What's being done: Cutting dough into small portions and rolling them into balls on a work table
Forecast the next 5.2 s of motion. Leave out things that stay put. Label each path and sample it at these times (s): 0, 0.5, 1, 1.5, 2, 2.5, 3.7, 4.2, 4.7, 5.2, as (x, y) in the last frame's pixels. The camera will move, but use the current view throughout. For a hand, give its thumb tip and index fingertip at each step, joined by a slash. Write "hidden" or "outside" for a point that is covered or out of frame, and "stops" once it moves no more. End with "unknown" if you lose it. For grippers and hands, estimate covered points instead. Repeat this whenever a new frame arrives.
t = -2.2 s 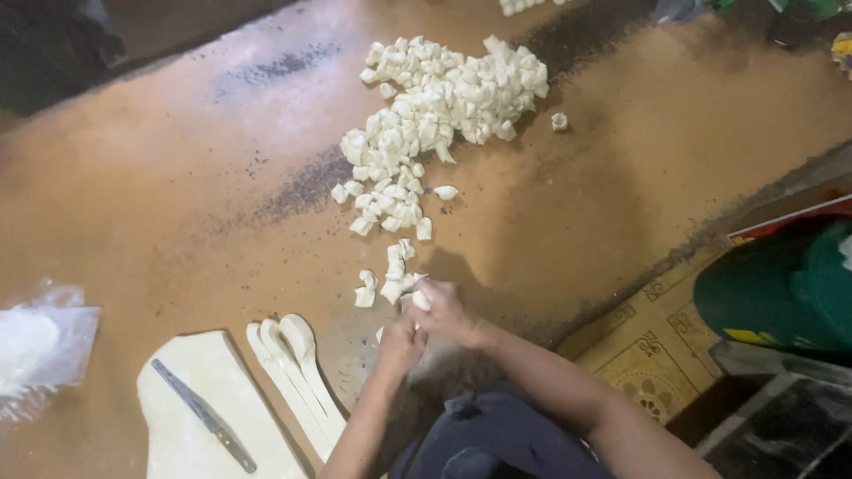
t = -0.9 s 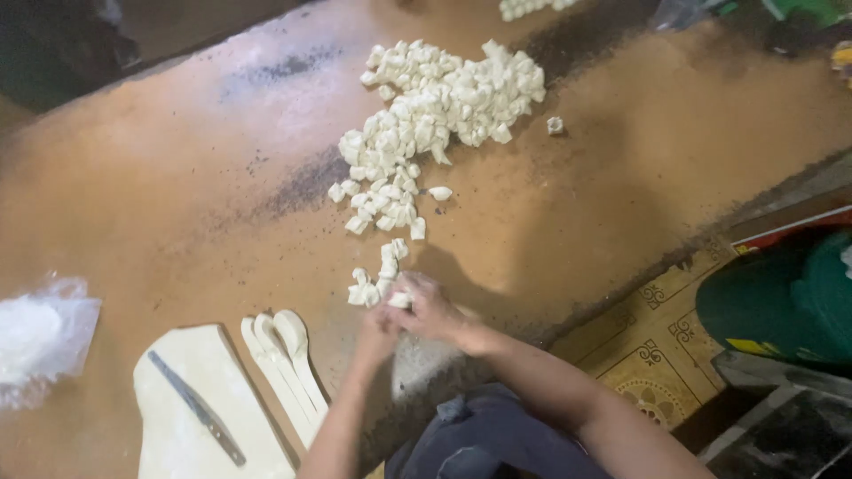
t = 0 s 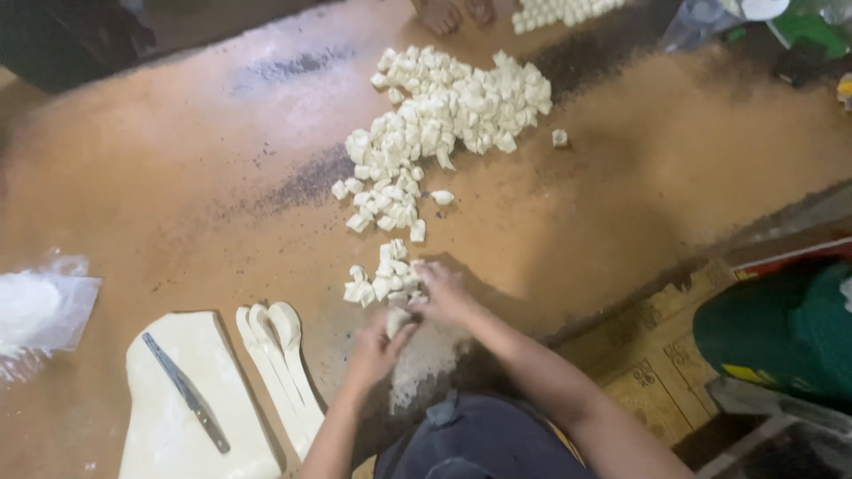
short dough strip: (397, 321) (416, 334) (400, 296) (405, 306) hidden hidden hidden hidden hidden hidden
long dough strip: (296, 362) (296, 362) (296, 362) (296, 362) (296, 362) (296, 362) (407, 314) (435, 336) (423, 292) (421, 335)
left hand: (419, 328)/(414, 318) (428, 326)/(414, 347) (408, 311)/(407, 291) (408, 312)/(411, 267) (379, 298)/(361, 278) (342, 206)/(319, 188) (350, 388)/(354, 377) (462, 365)/(425, 311) (436, 304)/(411, 265) (454, 327)/(448, 326)
right hand: (407, 311)/(410, 271) (406, 290)/(420, 291) (386, 301)/(391, 293) (393, 314)/(389, 303) (423, 304)/(422, 268) (366, 202)/(388, 148) (453, 285)/(475, 279) (428, 338)/(449, 348) (422, 315)/(416, 300) (451, 301)/(432, 275)

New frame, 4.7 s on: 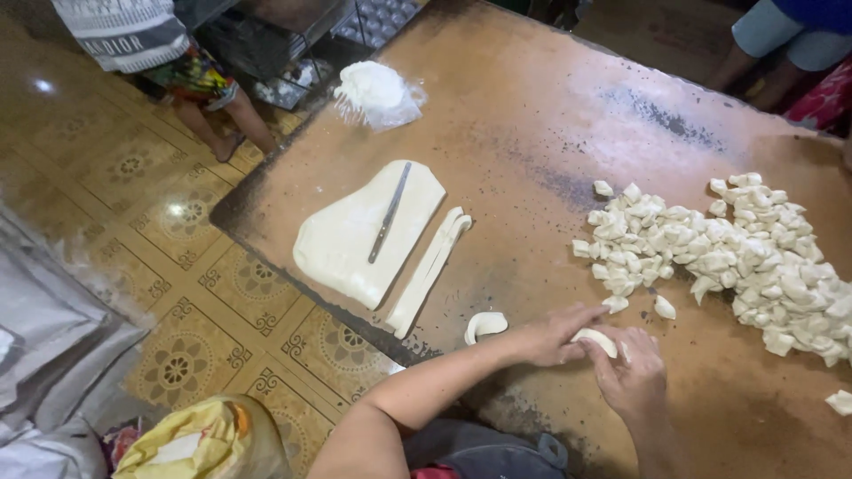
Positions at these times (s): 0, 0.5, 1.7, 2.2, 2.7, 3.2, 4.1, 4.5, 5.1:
long dough strip: (566, 341) (522, 360) (506, 343) (494, 355) (495, 351) (538, 324) (553, 364) (555, 330) (555, 330)
left hand: (590, 353)/(610, 310) (584, 381)/(578, 376) (577, 368)/(580, 357) (573, 379)/(582, 380) (558, 356)/(554, 364) (557, 331)/(556, 339) (575, 367)/(576, 375) (558, 336)/(559, 343) (563, 337)/(579, 321)
right hand: (586, 343)/(594, 330) (585, 369)/(594, 339) (569, 357)/(598, 334) (580, 345)/(598, 347) (568, 329)/(577, 346) (552, 330)/(561, 319) (571, 339)/(596, 344) (560, 333)/(561, 322) (569, 331)/(573, 327)

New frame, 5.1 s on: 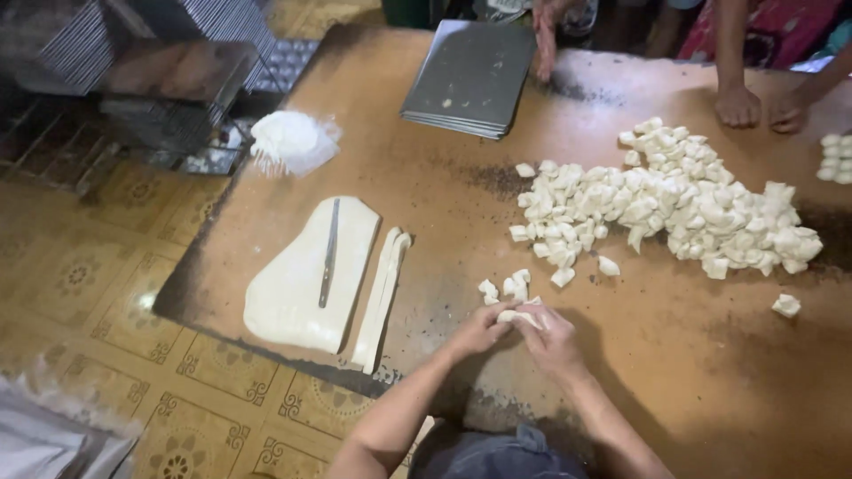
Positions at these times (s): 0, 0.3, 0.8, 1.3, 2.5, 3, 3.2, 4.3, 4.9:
long dough strip: (518, 317) (521, 350) (527, 344) (527, 318) hidden hidden hidden hidden hidden
long dough strip: (385, 301) (385, 301) (385, 301) (385, 301) (385, 301) (385, 301) (385, 301) (516, 405) (420, 303)
left hand: (511, 327)/(523, 307) (535, 351)/(550, 340) (529, 355)/(530, 352) (534, 347)/(540, 322) (537, 215)/(515, 193) (468, 361)/(472, 346) (415, 334)/(425, 319) (429, 413)/(434, 415) (476, 323)/(483, 314)
right hand: (516, 319)/(518, 315) (542, 333)/(559, 319) (527, 315)/(535, 321) (513, 326)/(527, 306) (565, 235)/(605, 196) (536, 318)/(536, 307) (490, 275)/(493, 270) (573, 359)/(592, 363) (532, 351)/(532, 362)

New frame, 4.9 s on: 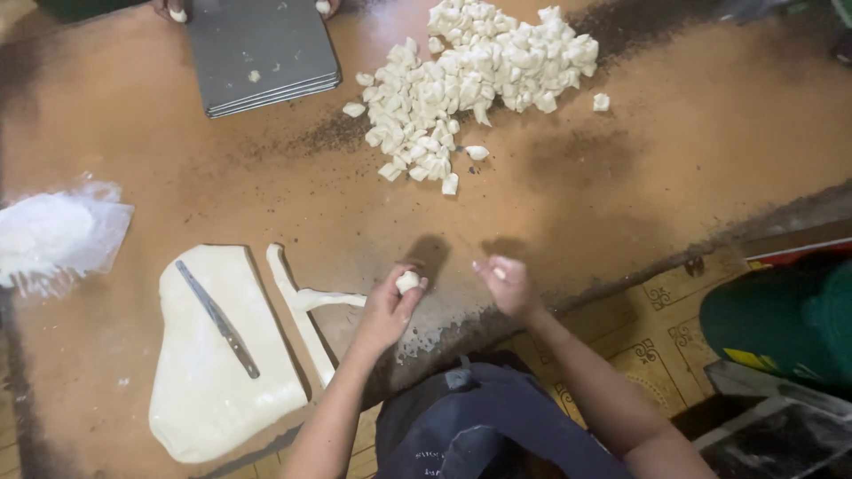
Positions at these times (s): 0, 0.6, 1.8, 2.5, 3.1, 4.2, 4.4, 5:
long dough strip: (354, 301) (350, 302) (360, 300) (349, 303) (348, 302) (376, 281) (409, 281) (407, 266)
left hand: (422, 282)/(422, 270) (422, 274)/(428, 253) (435, 300)/(437, 295) (409, 298)/(401, 263) (408, 299)/(410, 291) (389, 284)/(393, 270) (422, 288)/(428, 290) (411, 280)/(420, 268)
right hand: (477, 268)/(483, 276) (413, 278)/(417, 248) (432, 274)/(442, 260) (413, 288)/(416, 248) (407, 282)/(407, 248) (377, 277)/(375, 269) (398, 279)/(405, 272) (395, 280)/(401, 254)

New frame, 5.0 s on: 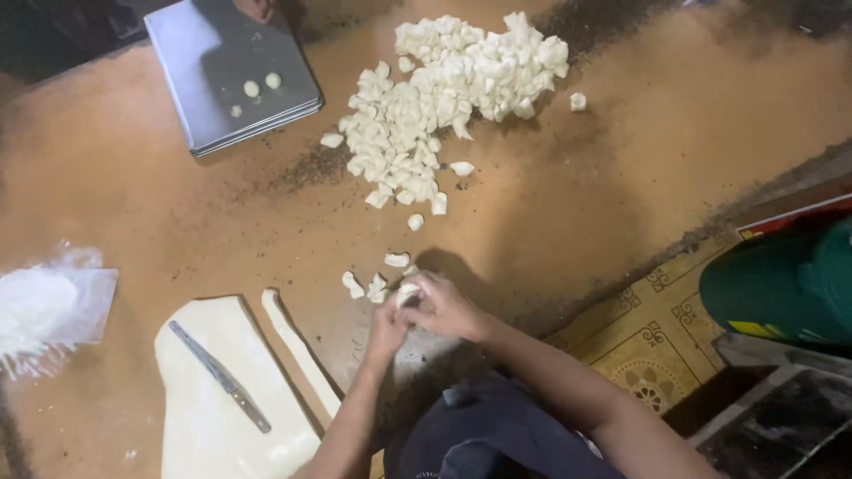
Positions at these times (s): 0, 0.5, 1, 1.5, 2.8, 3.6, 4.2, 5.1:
long dough strip: (407, 293) (413, 314) (404, 308) (420, 322) hidden hidden hidden hidden
long dough strip: (301, 354) (301, 354) (301, 354) (301, 354) (301, 354) (346, 363) (416, 362) (400, 309)
left hand: (414, 309)/(420, 295) (409, 327)/(400, 270) (423, 316)/(419, 285) (425, 324)/(433, 321) (416, 361)/(418, 345) (340, 390)/(315, 365) (378, 402)/(382, 352) (436, 313)/(445, 284)
right hand: (398, 314)/(400, 287) (397, 322)/(397, 314) (416, 301)/(423, 256) (412, 283)/(427, 277) (399, 308)/(408, 307) (329, 367)/(347, 348) (513, 286)/(517, 278) (418, 309)/(427, 291)

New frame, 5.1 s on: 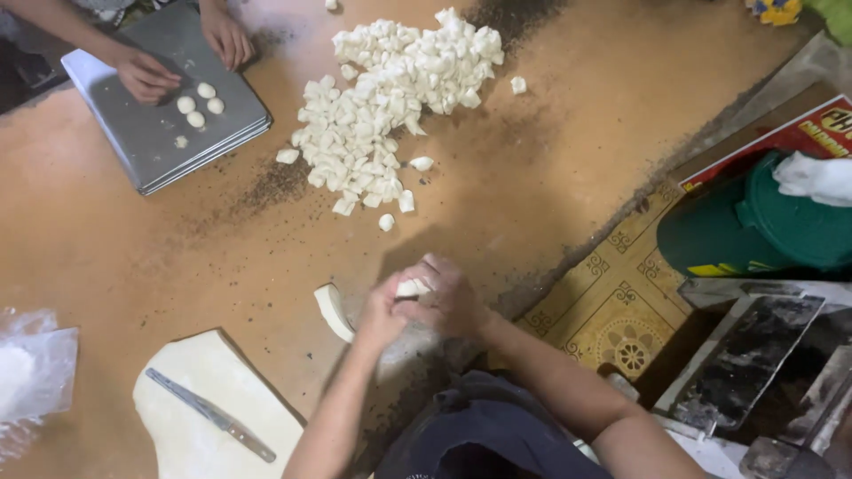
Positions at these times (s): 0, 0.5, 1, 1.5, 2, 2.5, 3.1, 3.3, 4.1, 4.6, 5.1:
long dough strip: (379, 309) (381, 340) (377, 338) (361, 345) (369, 354) (367, 339) (348, 321) (355, 331) (403, 299) (418, 334) (412, 304)
left hand: (416, 304)/(419, 274) (419, 324)/(411, 265) (417, 328)/(410, 274) (430, 326)/(430, 321) (423, 321)/(424, 332) (416, 323)/(419, 311) (384, 307)/(385, 284) (415, 329)/(426, 319) (409, 332)/(393, 271) (421, 336)/(433, 325) (428, 305)/(427, 325)
right hand: (397, 302)/(402, 282) (405, 321)/(403, 312) (424, 312)/(420, 278) (417, 306)/(429, 280) (405, 298)/(423, 297) (388, 325)/(392, 295) (374, 306)/(369, 293) (398, 287)/(412, 280) (392, 316)/(388, 283) (406, 285)/(418, 263) (401, 301)/(408, 288)

